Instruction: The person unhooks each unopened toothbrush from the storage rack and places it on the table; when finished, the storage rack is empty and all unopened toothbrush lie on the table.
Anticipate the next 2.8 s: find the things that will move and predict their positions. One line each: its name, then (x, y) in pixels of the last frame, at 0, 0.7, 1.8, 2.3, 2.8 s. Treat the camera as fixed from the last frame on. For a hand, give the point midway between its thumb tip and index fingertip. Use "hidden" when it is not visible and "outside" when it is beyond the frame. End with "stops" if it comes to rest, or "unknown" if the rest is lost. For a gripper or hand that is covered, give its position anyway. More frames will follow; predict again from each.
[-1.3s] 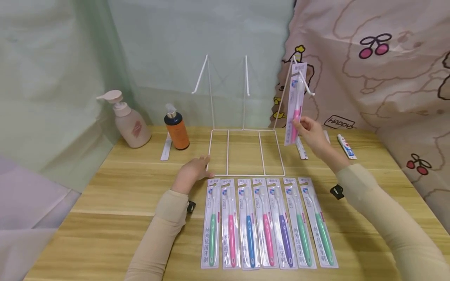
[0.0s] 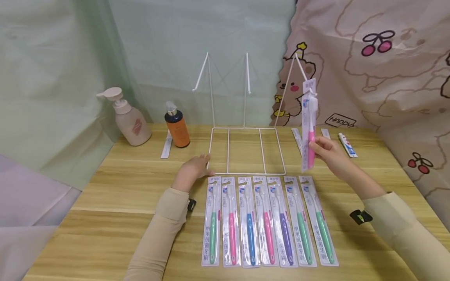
packaged pink toothbrush: (309, 125) (314, 130) (342, 188) (347, 217) (344, 219)
right hand: (301, 145) (308, 153) (338, 194) (343, 219) (338, 223)

